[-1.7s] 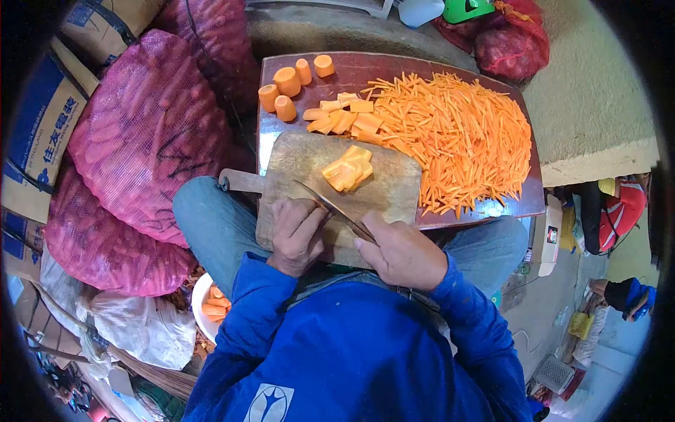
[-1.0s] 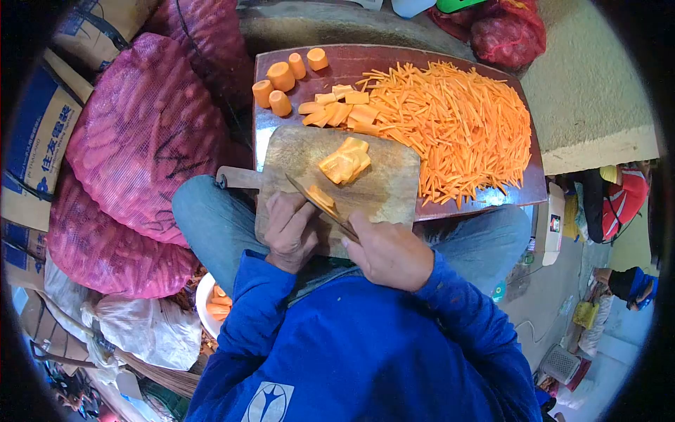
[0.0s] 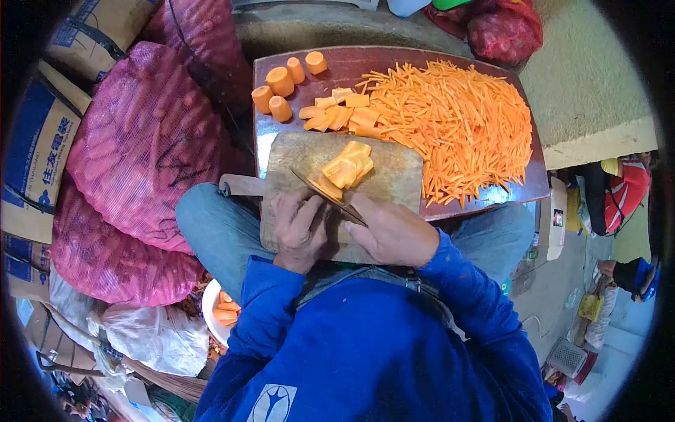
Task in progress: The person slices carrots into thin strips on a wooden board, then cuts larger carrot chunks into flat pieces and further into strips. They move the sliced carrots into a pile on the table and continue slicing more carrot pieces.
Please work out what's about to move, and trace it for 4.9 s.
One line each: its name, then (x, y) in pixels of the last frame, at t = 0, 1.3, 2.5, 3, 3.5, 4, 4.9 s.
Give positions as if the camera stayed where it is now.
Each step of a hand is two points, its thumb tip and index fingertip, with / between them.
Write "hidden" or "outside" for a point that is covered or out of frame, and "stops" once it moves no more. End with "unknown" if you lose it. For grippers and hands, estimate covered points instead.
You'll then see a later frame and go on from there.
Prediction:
cleaver with wooden handle: (332, 199) (341, 198) (400, 207) (361, 225) (363, 225) (357, 223) (367, 226)
partly sliced carrot chunk: (320, 194) (319, 196) (329, 194) (313, 202) (311, 207) (316, 205) (316, 202)
left hand: (325, 209)/(323, 197) (323, 212)/(307, 183) (340, 209)/(324, 177) (316, 210)/(307, 191) (314, 223)/(303, 204) (323, 215)/(314, 193) (313, 209)/(304, 188)
right hand: (348, 229)/(359, 211) (360, 233)/(362, 226) (411, 246)/(416, 237) (378, 258)/(385, 249) (377, 256)/(380, 246) (370, 251)/(367, 238) (389, 260)/(382, 231)

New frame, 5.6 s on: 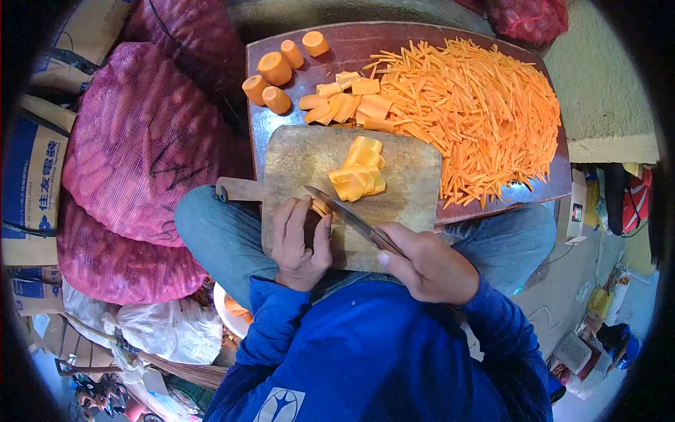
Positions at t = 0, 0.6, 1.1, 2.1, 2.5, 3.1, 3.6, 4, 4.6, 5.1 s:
cleaver with wooden handle: (353, 220) (359, 219) (353, 223) (350, 222) (351, 226) (354, 229) (353, 223) (348, 228) (346, 232) (338, 225)
right hand: (380, 258)/(377, 240) (390, 256)/(383, 237) (383, 263)/(378, 240) (378, 260)/(376, 243) (377, 262)/(378, 246) (373, 259)/(371, 238) (380, 264)/(380, 248) (375, 266)/(376, 255) (367, 269)/(376, 254) (359, 258)/(361, 241)

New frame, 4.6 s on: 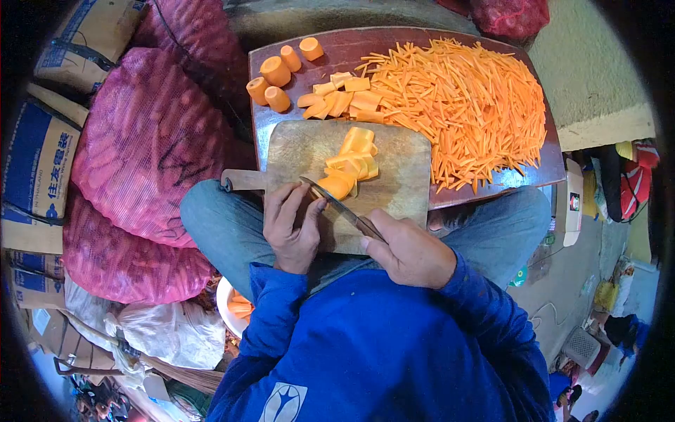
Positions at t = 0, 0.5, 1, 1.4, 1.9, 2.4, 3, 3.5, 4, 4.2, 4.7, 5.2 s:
cleaver with wooden handle: (343, 209) (335, 204) (334, 204) (337, 210) (367, 201) (399, 187) (411, 117) (393, 177) (388, 175) (386, 176) (384, 176) (399, 197)
stack of thin yellow-orange carrot slices: (352, 160) (352, 160) (352, 160) (352, 160) (352, 160) (350, 157) (344, 94) stops
tapered peeled carrot chunk: (258, 91) (258, 91) (258, 91) (258, 91) (258, 91) (258, 91) (258, 91) (258, 91) (258, 91) (258, 87) (255, 117) (331, 178)
left hand: (321, 203)/(306, 186) (313, 204)/(301, 188) (315, 206)/(299, 191) (317, 206)/(302, 193) (322, 205)/(307, 182) (330, 190)/(330, 154) (319, 117)/(325, 86) (323, 130)/(326, 113) (255, 94)/(243, 69) (260, 99)/(256, 75) (262, 131)/(244, 101) (336, 197)/(329, 172)
right hand: (363, 243)/(371, 230) (355, 233)/(357, 220) (356, 234)/(354, 225) (354, 240)/(352, 226) (388, 239)/(389, 230) (433, 204)/(425, 188) (434, 146)/(437, 137) (407, 214)/(410, 193) (402, 210)/(408, 188) (405, 214)/(406, 186) (422, 217)/(406, 188) (419, 238)/(420, 216)

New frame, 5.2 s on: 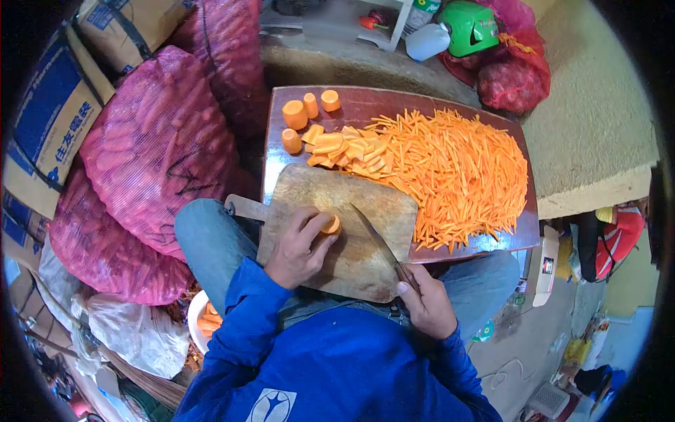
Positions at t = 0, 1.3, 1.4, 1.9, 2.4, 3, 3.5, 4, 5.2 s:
cleaver with wooden handle: (384, 249) (383, 277) (374, 265) (350, 233) (369, 250) (374, 269) (345, 234) (365, 253) (362, 238)
tapered peeled carrot chunk: (329, 224) (338, 236) (338, 235) (335, 234) (340, 240) (339, 239) (337, 235) (340, 240) (340, 241)
left hand: (330, 241)/(329, 218) (334, 256)/(348, 236) (335, 256)/(348, 236) (335, 251)/(346, 234) (336, 255)/(345, 240) (337, 261)/(348, 242) (337, 259)/(346, 242) (339, 257)/(347, 241) (333, 260)/(339, 245)
right hand: (397, 286)/(399, 268) (392, 309)/(394, 275) (388, 300)/(390, 269) (362, 264)/(364, 247) (387, 288)/(386, 259) (390, 311)/(393, 279) (356, 265)/(361, 247) (384, 294)/(386, 263) (379, 274)/(378, 248)

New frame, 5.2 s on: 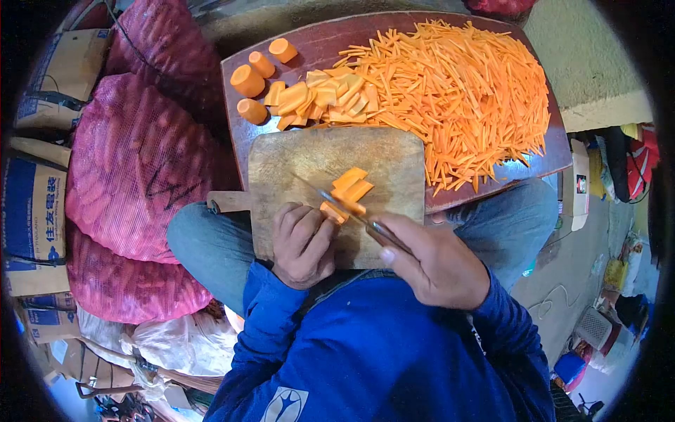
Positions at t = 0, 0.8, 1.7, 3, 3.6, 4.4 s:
cleaver with wooden handle: (350, 212) (354, 239) (333, 205) (331, 212) (348, 240) (336, 222)
left hand: (331, 238)/(331, 221) (333, 249)/(332, 222) (322, 242)/(327, 220) (317, 239)/(325, 224) (320, 250)/(324, 223) (315, 240)/(324, 225)
right hand: (381, 255)/(375, 219) (386, 291)/(386, 253) (364, 242)/(371, 221) (358, 246)/(366, 227) (383, 285)/(388, 253) (364, 258)/(373, 236)

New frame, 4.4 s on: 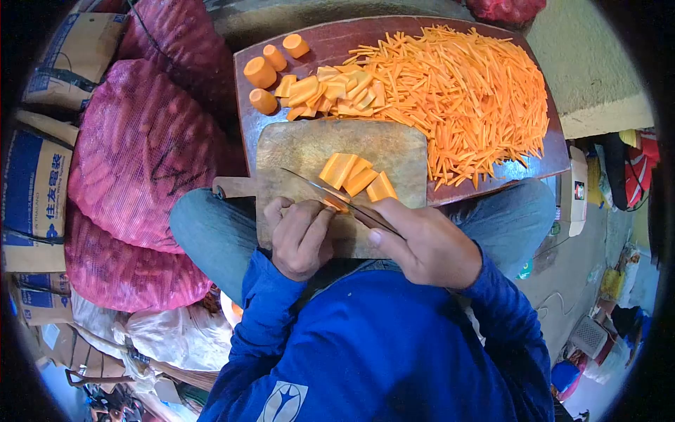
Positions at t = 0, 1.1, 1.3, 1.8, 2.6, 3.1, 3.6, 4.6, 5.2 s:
cleaver with wooden handle: (343, 204) (344, 212) (347, 203) (352, 201) (439, 209) (410, 169) (409, 143) (361, 149) (360, 156)
bunch of flat carrot slices: (354, 177) (354, 177) (354, 177) (354, 177) (353, 175) (353, 149) (343, 97) (337, 87) (337, 87)
short peeled carrot chunk: (264, 101) (264, 101) (264, 101) (264, 101) (264, 101) (264, 101) (264, 101) (261, 100) (281, 131)
left hand: (320, 225)/(330, 209) (318, 218)/(324, 212) (317, 221)/(321, 210) (331, 215)/(327, 205) (335, 205)/(334, 167) (330, 184)/(338, 146) (320, 122)/(320, 82) (255, 104)/(248, 88) (273, 134)/(263, 118)
right hand: (369, 239)/(378, 219) (365, 241)/(375, 225) (378, 240)/(377, 221) (388, 239)/(389, 226) (482, 240)/(471, 217) (458, 186)/(448, 171) (440, 175)/(437, 163) (386, 178)/(383, 168) (385, 178)/(383, 170)

